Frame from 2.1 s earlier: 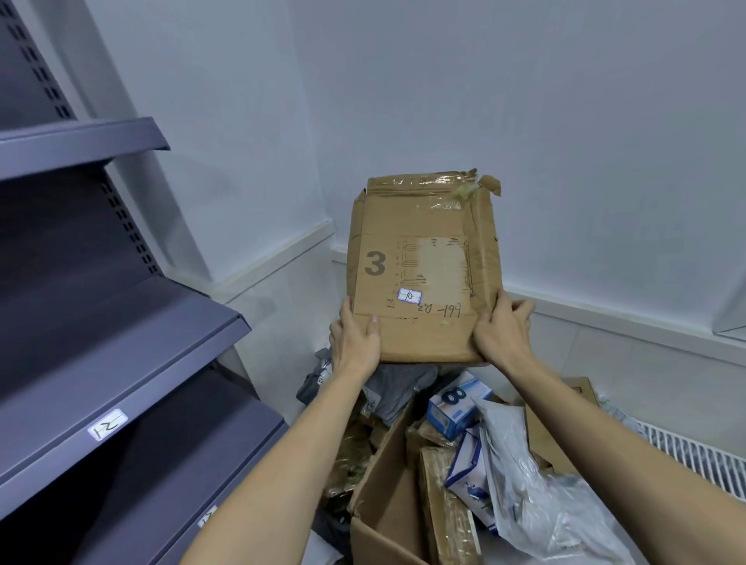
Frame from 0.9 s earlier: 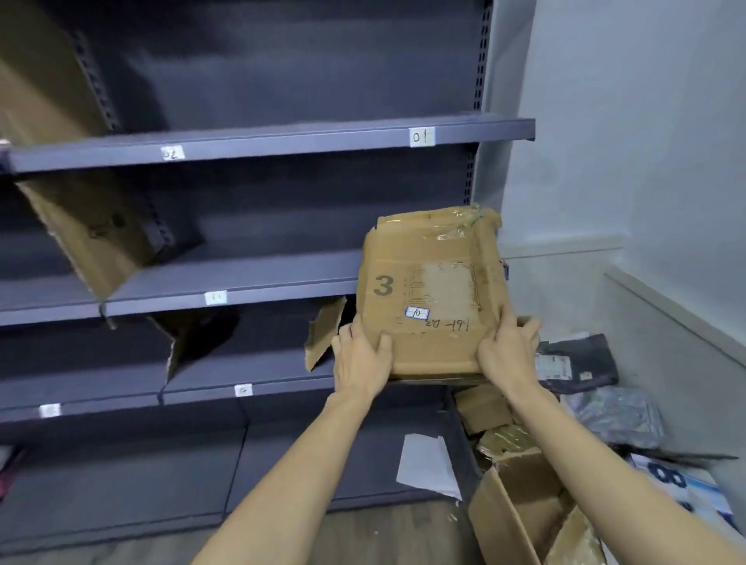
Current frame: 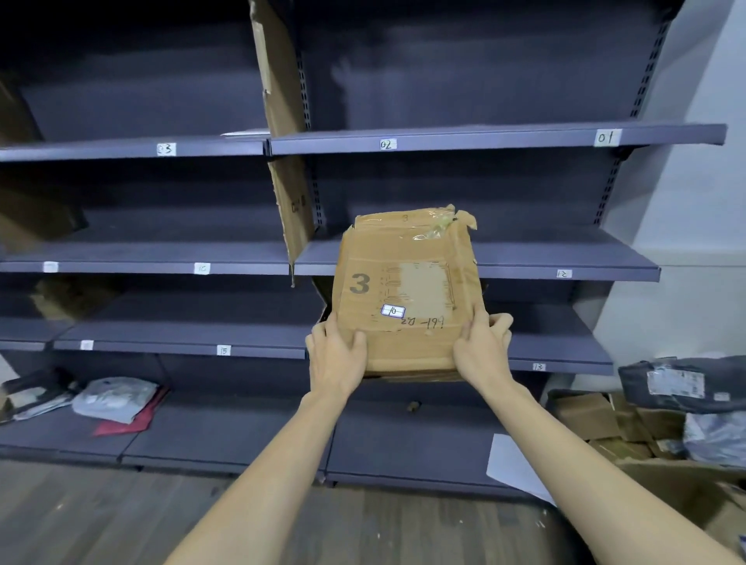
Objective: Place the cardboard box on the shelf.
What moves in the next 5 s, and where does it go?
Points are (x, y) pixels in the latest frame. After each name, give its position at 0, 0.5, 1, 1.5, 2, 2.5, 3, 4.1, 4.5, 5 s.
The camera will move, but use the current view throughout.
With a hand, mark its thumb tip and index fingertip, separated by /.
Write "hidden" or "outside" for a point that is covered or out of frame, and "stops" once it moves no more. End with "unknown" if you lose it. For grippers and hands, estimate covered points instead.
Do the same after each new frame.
worn flat cardboard box marked 3: (407, 292) (445, 288) (313, 310) (227, 318) (194, 273) (222, 236) (230, 236) (236, 233) (237, 235) (221, 231)
left hand: (354, 331)/(341, 314) (392, 319)/(379, 301) (261, 352)/(243, 335) (169, 369)/(152, 349) (145, 313)/(133, 295) (180, 257)/(185, 249) (213, 249)/(218, 246) (228, 245)/(228, 242) (223, 246)/(226, 243) (241, 245)/(247, 242)
right hand: (472, 329)/(471, 305) (510, 321)/(510, 298) (372, 336)/(375, 311) (292, 338)/(295, 317) (242, 284)/(247, 269) (262, 254)/(268, 244) (247, 252)/(264, 271) (247, 246)/(271, 256) (257, 253)/(271, 256) (258, 250)/(272, 249)

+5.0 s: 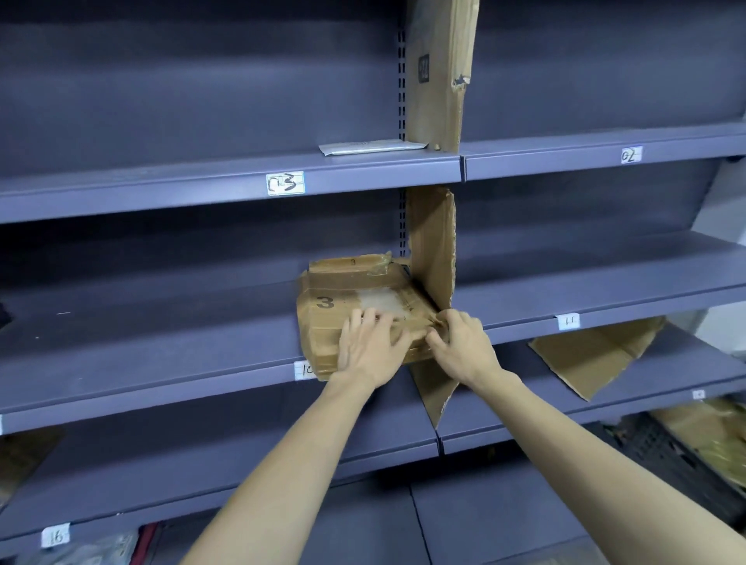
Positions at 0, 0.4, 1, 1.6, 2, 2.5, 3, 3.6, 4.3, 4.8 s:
left hand: (405, 326)/(395, 318) (577, 349)/(575, 334) outside outside outside outside outside outside outside outside
right hand: (433, 330)/(440, 322) (607, 360)/(616, 348) outside outside outside outside outside outside outside outside

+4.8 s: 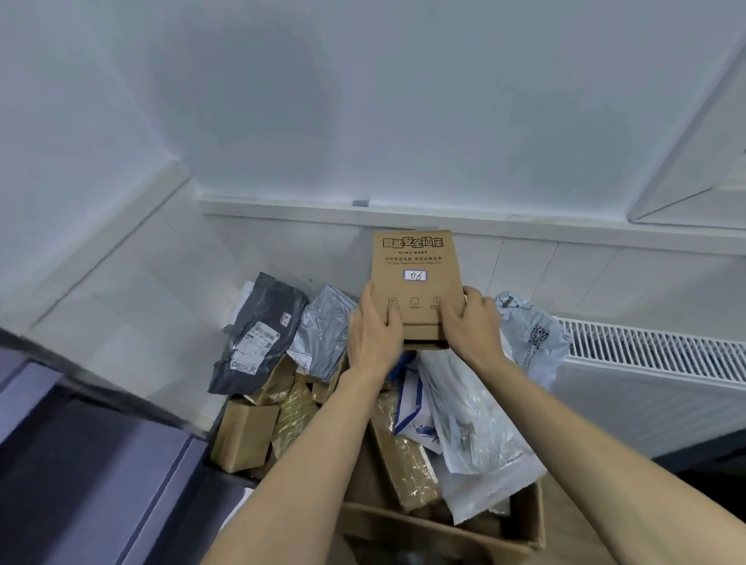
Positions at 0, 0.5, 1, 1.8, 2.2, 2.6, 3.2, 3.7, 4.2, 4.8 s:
small brown printed box labeled 06: (416, 284) (314, 345) hidden hidden hidden hidden hidden hidden hidden hidden
left hand: (393, 303)/(371, 281) (287, 438)/(257, 393) unknown
right hand: (445, 302)/(457, 292) (375, 405)/(383, 365) unknown

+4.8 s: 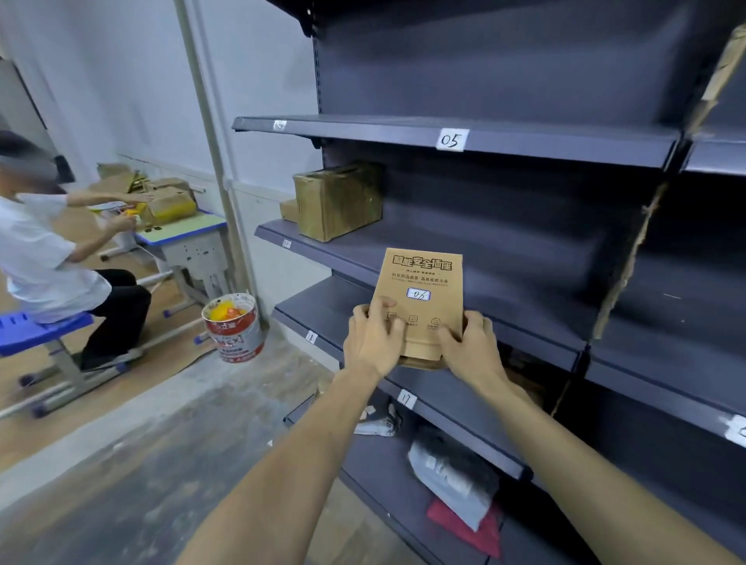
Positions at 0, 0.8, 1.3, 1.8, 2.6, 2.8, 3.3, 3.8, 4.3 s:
small brown printed box labeled 06: (418, 303) (242, 179) (257, 100) (277, 93) (276, 93) (274, 93) (269, 91) (264, 91) hidden
left hand: (395, 316)/(393, 302) (231, 200)/(237, 190) (246, 115)/(254, 109) (273, 91)/(279, 96) (285, 95)/(288, 94) (283, 94)/(287, 95) (279, 94)/(285, 92) (309, 94)/(321, 92) (465, 183)/(492, 179)
right hand: (439, 326)/(456, 322) (276, 210)/(299, 203) (285, 116)/(301, 114) (282, 91)/(313, 89) (296, 100)/(322, 100) (291, 99)/(318, 99) (290, 103)/(314, 103) (319, 101)/(342, 98) (478, 188)/(545, 179)

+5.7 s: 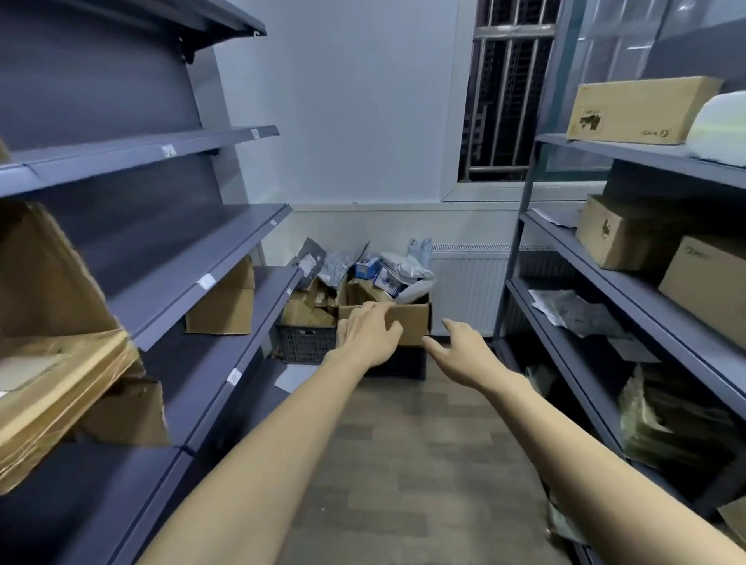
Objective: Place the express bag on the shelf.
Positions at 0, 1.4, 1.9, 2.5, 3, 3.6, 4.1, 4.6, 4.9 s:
white express bag labeled 06: (404, 270) (404, 270) (404, 270) (402, 267) (400, 247) (400, 206) (406, 201) (403, 204) (401, 208)
light gray express bag with shipping label: hidden (413, 293) (413, 293) (413, 293) (406, 266) (400, 216) (401, 206) (410, 235) (410, 235)
left hand: (397, 320)/(393, 300) (415, 223)/(410, 224) (400, 242)/(400, 244) (402, 259)/(401, 261) (403, 232)/(399, 234) (398, 195)/(403, 203) (395, 186)/(398, 193) (394, 209)/(394, 212) (393, 208)/(391, 212)
right hand: (425, 339)/(445, 322) (421, 224)/(425, 225) (413, 250)/(417, 252) (408, 265)/(412, 267) (405, 240)/(402, 247) (398, 190)/(392, 208) (404, 189)/(402, 200) (405, 192)/(402, 205) (408, 196)/(405, 203)

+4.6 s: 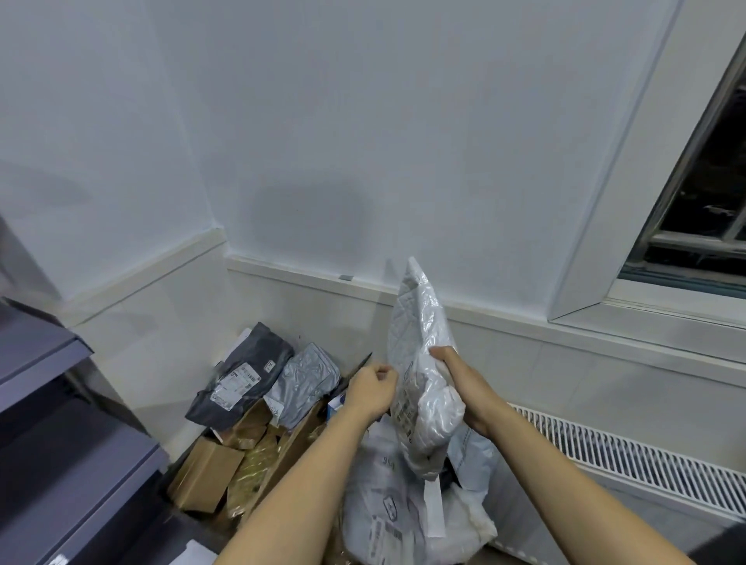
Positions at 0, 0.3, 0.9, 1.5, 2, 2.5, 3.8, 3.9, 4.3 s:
white express bag labeled 06: (422, 367) (419, 365) (425, 371) (431, 383) (448, 375) (356, 351) hidden hidden hidden
left hand: (393, 371)/(397, 371) (392, 366)/(391, 361) (392, 356)/(390, 363) (397, 364)/(400, 367) (413, 365)/(388, 336) (316, 357)/(301, 327) unknown
right hand: (426, 350)/(416, 366) (437, 350)/(428, 365) (466, 358)/(470, 371) (447, 382)/(482, 343) (478, 378)/(505, 342) (389, 358)/(404, 330) unknown

